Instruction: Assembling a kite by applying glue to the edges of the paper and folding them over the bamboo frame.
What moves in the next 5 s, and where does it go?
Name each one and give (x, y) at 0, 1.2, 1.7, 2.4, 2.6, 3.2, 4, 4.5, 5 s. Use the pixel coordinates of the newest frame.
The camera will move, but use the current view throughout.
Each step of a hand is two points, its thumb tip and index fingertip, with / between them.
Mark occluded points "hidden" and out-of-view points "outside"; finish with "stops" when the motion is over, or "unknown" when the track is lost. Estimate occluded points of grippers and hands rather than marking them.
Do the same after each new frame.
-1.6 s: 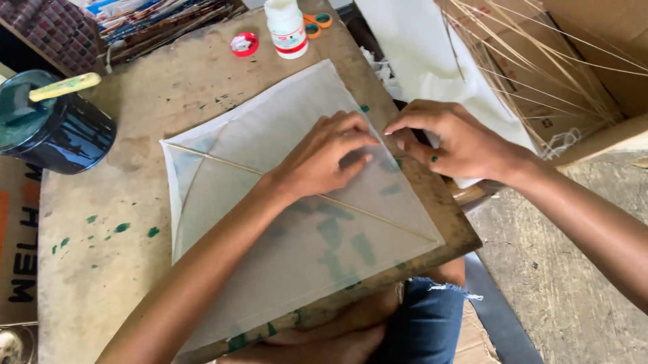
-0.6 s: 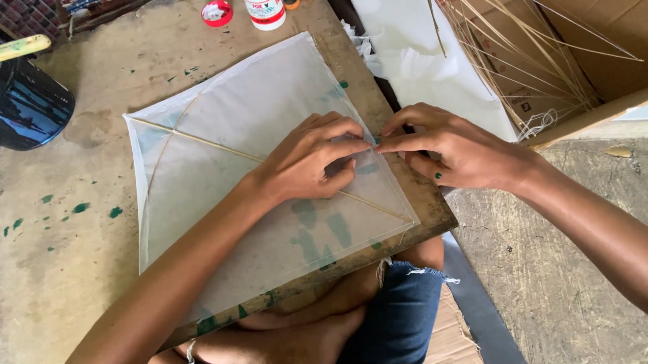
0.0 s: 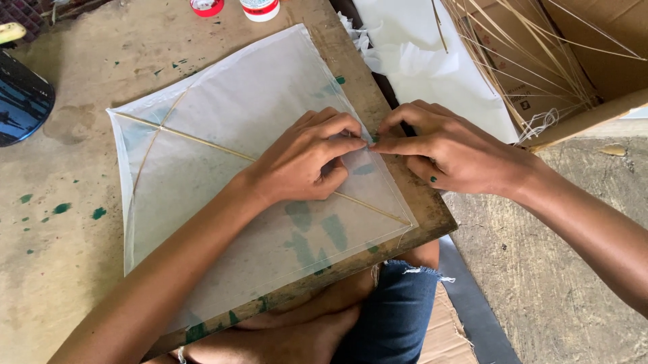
translucent white paper kite with bamboo frame: (253, 167) (251, 169) (257, 170) (270, 177) (269, 177) (265, 176) (264, 178) (260, 167) (259, 164)
left hand: (337, 159)/(362, 148) (340, 158)/(365, 143) (339, 151)/(365, 144) (249, 54)/(248, 55) (251, 49)/(251, 51) (243, 45)/(248, 50) (249, 33)/(242, 47) (238, 31)/(241, 38) (241, 26)/(233, 38)
right hand: (412, 158)/(374, 152) (426, 173)/(385, 184) (421, 154)/(383, 157) (325, 30)/(304, 21) (326, 25)/(306, 11) (344, 33)/(310, 12) (350, 39)/(312, 5) (337, 23)/(310, 3) (335, 26)/(306, 3)

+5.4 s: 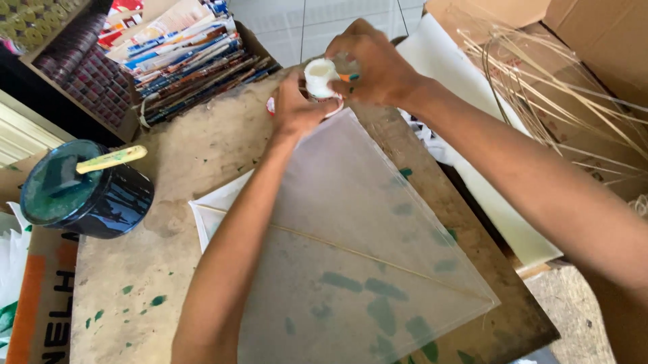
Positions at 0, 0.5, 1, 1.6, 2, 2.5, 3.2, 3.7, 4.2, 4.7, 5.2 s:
translucent white paper kite with bamboo frame: (332, 250) (332, 250) (332, 250) (332, 250) (332, 250) (320, 252) (320, 252) (303, 248) stops
white glue jar with red label: (323, 85) (318, 83) (322, 85) (320, 81) (330, 102) stops
left hand: (338, 100)/(320, 75) (335, 97)/(316, 73) (331, 97)/(318, 74) (340, 97)/(315, 68) (338, 115)/(329, 101) (416, 222)/(423, 216) (446, 279)/(437, 280) (425, 250)/(420, 250) (426, 239)/(427, 227) (427, 240)/(420, 213) (425, 240)/(419, 214)
right hand: (332, 90)/(326, 62) (322, 100)/(325, 86) (328, 101)/(330, 90) (335, 101)/(327, 69) (400, 149)/(386, 127) (468, 231)/(439, 222) (499, 245)/(465, 242) (472, 230)/(441, 229) (469, 215)/(436, 212) (476, 218)/(436, 219) (475, 220)/(434, 221)

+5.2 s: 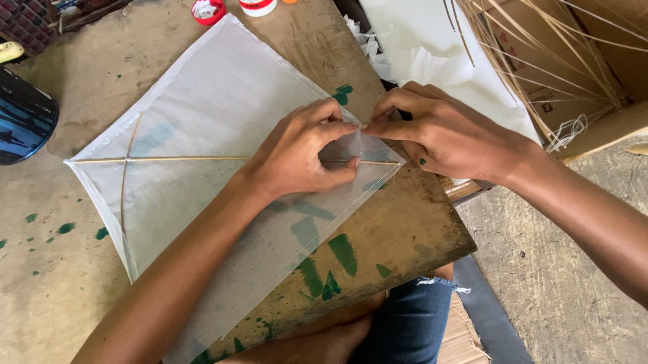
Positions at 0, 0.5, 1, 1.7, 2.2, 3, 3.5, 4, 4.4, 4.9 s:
translucent white paper kite with bamboo frame: (229, 170) (231, 172) (230, 171) (230, 170) (231, 171) (233, 171) (236, 175) (255, 173) (263, 171) (245, 188)
left hand: (358, 159)/(354, 133) (357, 159)/(356, 134) (358, 160)/(357, 134) (358, 160)/(357, 132) (358, 160)/(357, 132) (357, 159)/(359, 129) (311, 161)/(308, 167) (203, 50)/(199, 63) (218, 38)/(218, 36) (165, 41)/(173, 42)
right hand: (412, 138)/(369, 139) (413, 141)/(369, 141) (419, 148)/(378, 155) (430, 145)/(410, 166) (419, 160)/(424, 175) (434, 145)/(412, 157) (434, 135)/(398, 128) (420, 121)/(373, 111) (302, 83)/(287, 64) (212, 43)/(194, 1)

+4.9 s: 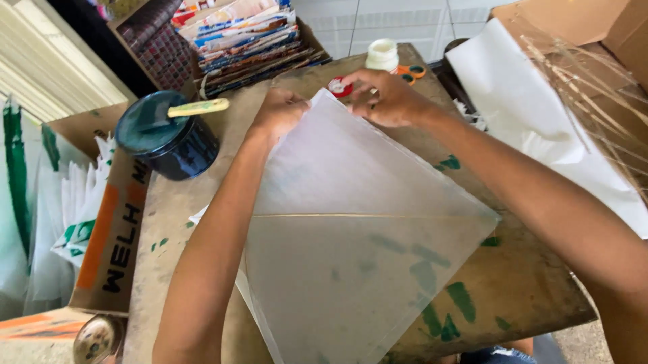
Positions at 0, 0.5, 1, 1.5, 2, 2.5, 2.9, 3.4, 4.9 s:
translucent white paper kite with bamboo frame: (334, 226) (319, 248) (318, 247) (320, 239) (318, 241) (318, 240) (319, 238) stops
left hand: (308, 105)/(309, 105) (238, 158)/(228, 139) (383, 157)/(384, 145) (386, 157)/(388, 150) (385, 157)/(385, 152) (384, 158)/(384, 155) (383, 160)/(381, 161) (384, 162)/(383, 164) (373, 166)/(383, 167)
right hand: (352, 111)/(343, 82) (385, 138)/(373, 128) (419, 144)/(402, 142) (420, 151)/(396, 138) (418, 155)/(397, 134) (414, 157)/(396, 138) (413, 160)/(393, 142) (424, 160)/(396, 147) (436, 158)/(400, 149)

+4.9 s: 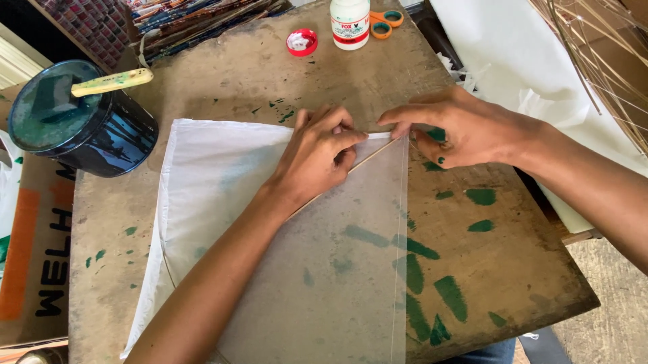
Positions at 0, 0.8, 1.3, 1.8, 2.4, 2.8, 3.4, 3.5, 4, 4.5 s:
translucent white paper kite with bamboo frame: (287, 233) (286, 241) (289, 237) (288, 238) (292, 242) (292, 243) (290, 250) stops
left hand: (347, 144)/(358, 145) (302, 152)/(306, 123) (240, 144)/(248, 127) (216, 139)/(219, 133) (239, 143)/(236, 132) (234, 137)/(232, 131) (233, 136)/(226, 137) (234, 138)/(225, 139) (233, 140)/(228, 144) (234, 142)/(227, 145)
right hand: (421, 132)/(377, 123) (334, 138)/(313, 100) (332, 141)/(311, 102) (343, 138)/(321, 112) (328, 138)/(309, 104) (335, 134)/(314, 109) (335, 136)/(316, 110) (336, 135)/(317, 111) (343, 138)/(326, 120) (357, 144)/(330, 119)

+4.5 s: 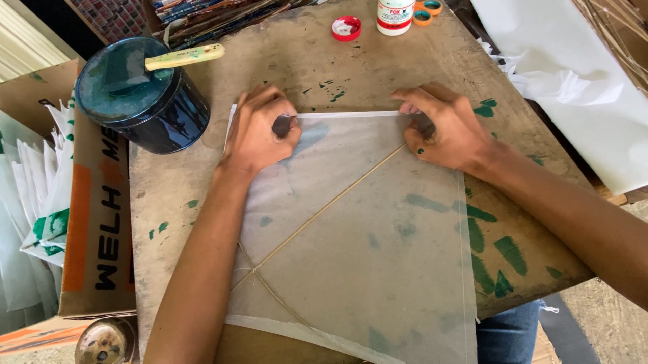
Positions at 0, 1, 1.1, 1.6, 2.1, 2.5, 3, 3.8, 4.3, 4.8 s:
translucent white paper kite with bamboo frame: (345, 222) (348, 220) (348, 221) (348, 220) (350, 219) (349, 217) (352, 219) (353, 212) stops
left hand: (293, 120)/(289, 121) (287, 120)/(289, 119) (288, 121)/(289, 120) (287, 120)/(289, 125) (285, 120)/(285, 127) (278, 120)/(284, 124) (265, 122)/(272, 120) (248, 116)/(253, 112) (245, 114)/(249, 112) (240, 118)/(248, 113)
right hand: (413, 121)/(391, 96) (397, 115)/(383, 102) (395, 116)/(381, 106) (402, 116)/(375, 109) (391, 131)/(360, 115) (348, 157)/(314, 131) (338, 155)/(304, 129) (279, 115)/(257, 90) (279, 116)/(257, 87) (275, 114)/(252, 92)

